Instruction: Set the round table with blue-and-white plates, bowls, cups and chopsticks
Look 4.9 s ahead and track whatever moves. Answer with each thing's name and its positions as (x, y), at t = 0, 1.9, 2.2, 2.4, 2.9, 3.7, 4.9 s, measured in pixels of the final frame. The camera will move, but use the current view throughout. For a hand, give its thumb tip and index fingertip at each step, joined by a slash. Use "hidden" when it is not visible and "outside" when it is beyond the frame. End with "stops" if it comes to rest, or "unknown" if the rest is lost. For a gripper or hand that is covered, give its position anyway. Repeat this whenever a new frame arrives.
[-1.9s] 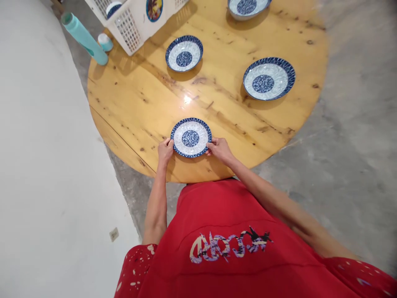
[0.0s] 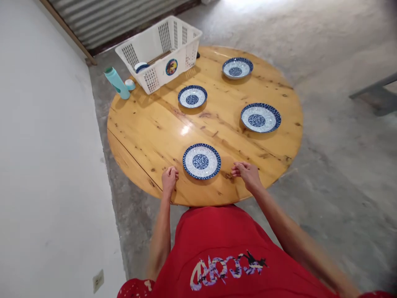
blue-and-white plate: (192, 97) (186, 107) (156, 127) (145, 134) (140, 134) (139, 131) (140, 129)
left hand: (176, 168)/(178, 170) (162, 129)/(165, 132) (144, 134)/(148, 137) (135, 142)/(136, 146) (128, 141)/(129, 145) (129, 143)/(131, 148) (127, 128)/(128, 132)
right hand: (235, 163)/(234, 165) (193, 117)/(193, 114) (168, 134)/(168, 133) (156, 141)/(155, 141) (149, 141)/(148, 141) (156, 171)/(155, 173) (147, 142)/(143, 143)

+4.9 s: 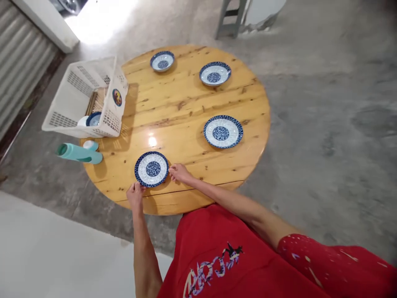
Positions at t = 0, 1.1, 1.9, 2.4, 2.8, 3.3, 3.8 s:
left hand: (138, 183)/(142, 186) (135, 175)/(136, 182) (135, 172)/(138, 177) (136, 174)/(137, 181) (137, 175)/(139, 181) (123, 193)/(129, 194) (229, 171)/(227, 171)
right hand: (169, 171)/(169, 174) (167, 171)/(166, 176) (167, 170)/(165, 175) (167, 172)/(165, 178) (168, 173)/(167, 179) (186, 180)/(187, 186) (293, 175)/(283, 179)

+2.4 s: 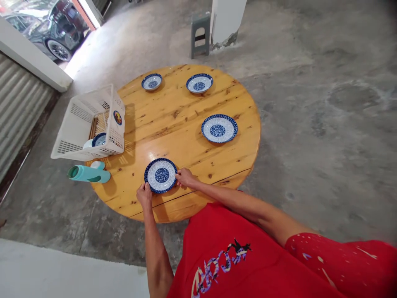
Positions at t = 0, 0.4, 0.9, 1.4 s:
left hand: (146, 184)/(148, 190) (148, 184)/(151, 191) (138, 203)/(143, 204) (236, 161)/(234, 161)
right hand: (176, 176)/(176, 182) (178, 177)/(178, 183) (197, 179)/(200, 185) (296, 153)/(288, 160)

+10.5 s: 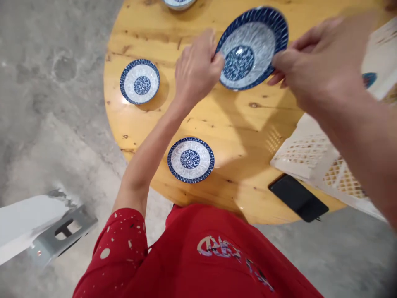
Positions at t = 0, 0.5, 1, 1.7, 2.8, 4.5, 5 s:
blue-and-white bowl: (250, 50) (193, 157) stops
left hand: (211, 51)/(213, 59) (176, 156)/(178, 158) (177, 156)/(179, 157) (154, 166)/(155, 168) (89, 188)/(95, 188) (224, 33)/(221, 39) (245, 40)/(251, 37)
right hand: (280, 56)/(269, 68) (207, 165)/(210, 168) (205, 166)/(209, 168) (215, 169)/(218, 173) (158, 201)/(161, 199) (266, 60)/(259, 64) (265, 70)/(265, 76)

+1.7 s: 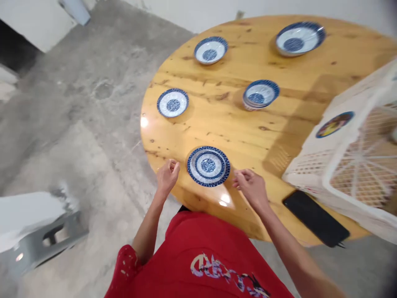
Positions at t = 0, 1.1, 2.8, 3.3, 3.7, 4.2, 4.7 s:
blue-and-white bowl: (261, 94) (261, 94) (261, 94) (265, 93) (234, 81) (176, 100) (175, 102)
left hand: (177, 165)/(177, 167) (111, 180)/(115, 182) (241, 78)/(238, 82) (255, 84)/(260, 83) (221, 73)/(232, 70) (168, 91)/(178, 92) (167, 93)/(177, 93)
right hand: (233, 172)/(234, 178) (176, 198)/(180, 196) (272, 97)/(267, 99) (271, 103)/(272, 108) (236, 91)/(236, 92) (175, 103)/(180, 107) (172, 104)/(177, 109)

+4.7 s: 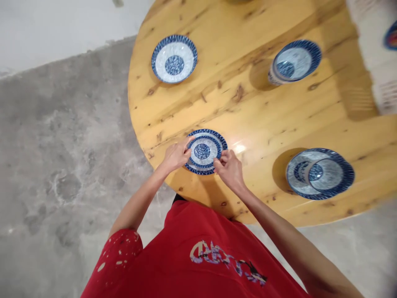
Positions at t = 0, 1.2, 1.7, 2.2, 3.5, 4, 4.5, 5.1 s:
blue-and-white bowl: (296, 61) (291, 59) (277, 93) (260, 132) (156, 177) (112, 143) (129, 90) (172, 54)
left hand: (188, 151)/(194, 139) (282, 54)/(273, 56) unknown

